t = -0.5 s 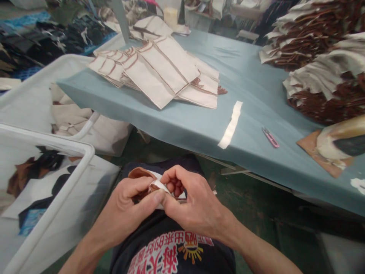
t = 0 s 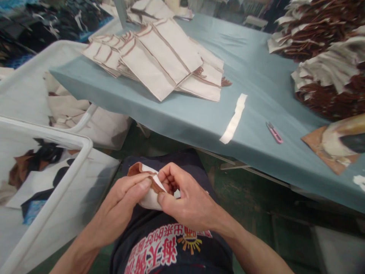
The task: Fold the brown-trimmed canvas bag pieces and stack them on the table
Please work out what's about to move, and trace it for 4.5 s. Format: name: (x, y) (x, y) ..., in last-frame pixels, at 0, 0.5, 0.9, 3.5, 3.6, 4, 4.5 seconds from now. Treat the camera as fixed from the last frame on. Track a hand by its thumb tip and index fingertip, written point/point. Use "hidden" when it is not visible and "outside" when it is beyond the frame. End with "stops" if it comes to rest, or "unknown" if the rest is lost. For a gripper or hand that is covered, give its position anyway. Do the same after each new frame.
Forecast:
brown-trimmed canvas bag piece: (149, 186) (152, 175) (147, 194) (169, 206) (170, 208) (170, 208) (164, 209)
left hand: (154, 179)/(157, 200) (151, 176)/(150, 200) (146, 179)/(144, 204) (146, 182)/(144, 197) (146, 181)/(149, 191) (151, 185)/(156, 194) (153, 180)/(145, 191)
right hand: (159, 199)/(160, 188) (165, 204)/(161, 184) (161, 193)/(156, 164) (165, 190)/(171, 191) (166, 193)/(173, 194) (175, 191)/(174, 199) (175, 191)/(173, 197)

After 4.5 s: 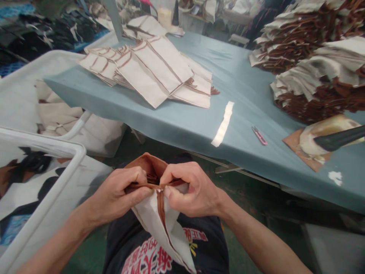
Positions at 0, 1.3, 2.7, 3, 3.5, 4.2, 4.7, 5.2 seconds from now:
brown-trimmed canvas bag piece: (160, 209) (163, 209) (165, 162) (187, 162) (206, 157) (200, 167) (201, 165) (204, 162)
white fabric strip: (224, 125) (224, 125) (224, 125) (224, 125) (225, 121) (225, 119) (226, 112) (245, 87)
left hand: (149, 182)/(141, 194) (165, 187)/(140, 212) (178, 159)/(177, 156) (197, 150)/(195, 152) (213, 140)/(210, 139) (211, 145)/(212, 139) (212, 144)/(211, 143) (209, 143)/(210, 147)
right hand: (170, 191)/(167, 196) (143, 187)/(173, 186) (217, 148)/(220, 138) (212, 144)/(212, 140) (226, 136)/(219, 141) (228, 127)/(227, 134) (246, 88)/(246, 92) (268, 62)/(263, 65)

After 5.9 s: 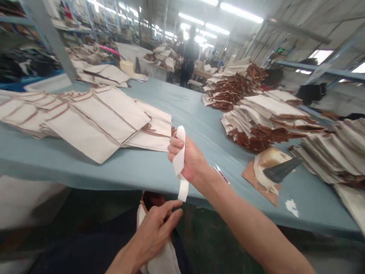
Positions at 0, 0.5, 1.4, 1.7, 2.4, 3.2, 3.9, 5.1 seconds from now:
brown-trimmed canvas bag piece: (157, 240) outside outside outside outside outside outside outside
white fabric strip: (180, 151) (131, 240) outside outside outside outside outside outside
left hand: (180, 208)/(184, 206) outside/(139, 243) outside outside outside outside outside outside
right hand: (172, 126)/(180, 138) (116, 200)/(146, 217) outside outside outside outside outside outside

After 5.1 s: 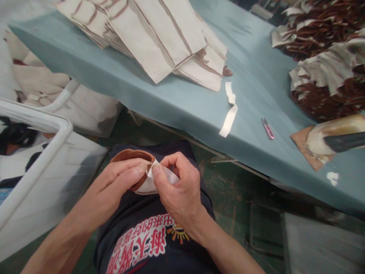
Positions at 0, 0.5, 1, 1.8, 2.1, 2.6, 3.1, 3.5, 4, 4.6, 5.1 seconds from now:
brown-trimmed canvas bag piece: (143, 174) (141, 168) (141, 174) (142, 169) (142, 194) (140, 196) (142, 193) (146, 196) (151, 194) (144, 198) (137, 206)
white fabric strip: (165, 174) (166, 181) (162, 178) (148, 191) (157, 223) (155, 226) (155, 228) (146, 236) (148, 228) (147, 237) (143, 244)
left hand: (149, 171)/(153, 180) (148, 173)/(149, 187) (143, 171)/(148, 185) (141, 169)/(138, 182) (135, 177)/(130, 192) (137, 177)/(134, 193) (143, 175)/(138, 192) (146, 179)/(138, 195) (150, 171)/(139, 187) (131, 177)/(141, 195) (136, 190)/(113, 219)
right hand: (158, 165)/(160, 175) (155, 171)/(158, 181) (151, 174)/(155, 175) (147, 176)/(143, 177) (142, 173)/(131, 177) (139, 175)/(136, 176) (151, 164)/(152, 173) (151, 171)/(155, 175) (148, 163)/(153, 168) (141, 195)/(157, 186) (138, 201)/(149, 209)

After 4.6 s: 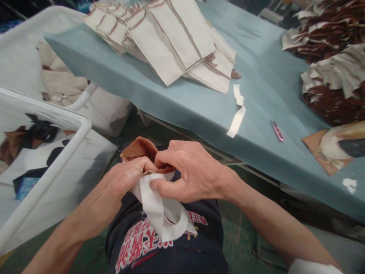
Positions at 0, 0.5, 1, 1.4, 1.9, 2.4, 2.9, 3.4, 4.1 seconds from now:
brown-trimmed canvas bag piece: (157, 186) (152, 192) (154, 186) (159, 186) (156, 189) (162, 187) (165, 191) (167, 191) (169, 187)
white fabric strip: (160, 221) (158, 225) (169, 222) (174, 225) (171, 226) (177, 222) (183, 233) (181, 236) (183, 230)
left hand: (146, 167)/(154, 184) (151, 178)/(131, 202) (152, 185)/(146, 202) (155, 189)/(146, 205) (154, 192)/(145, 210) (162, 184)/(150, 201) (162, 187)/(149, 210) (164, 194)/(160, 214) (165, 203)/(159, 225)
right hand: (154, 184)/(169, 177) (153, 188)/(162, 196) (161, 182)/(163, 189) (167, 189)/(174, 197) (144, 202)/(172, 197) (170, 184)/(180, 194) (174, 198)/(185, 206) (175, 202)/(181, 202) (180, 203)/(185, 208)

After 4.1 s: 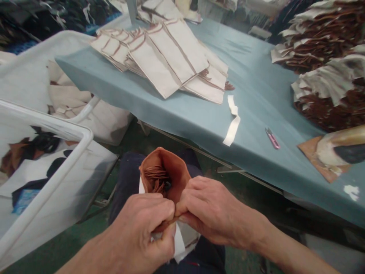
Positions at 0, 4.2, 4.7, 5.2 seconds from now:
brown-trimmed canvas bag piece: (165, 198) (171, 190) (88, 155) outside
white fabric strip: (179, 244) hidden (67, 168) hidden
right hand: (176, 215)/(181, 220) (184, 176)/(190, 184) (176, 136)/(175, 133) (179, 126)/(179, 135)

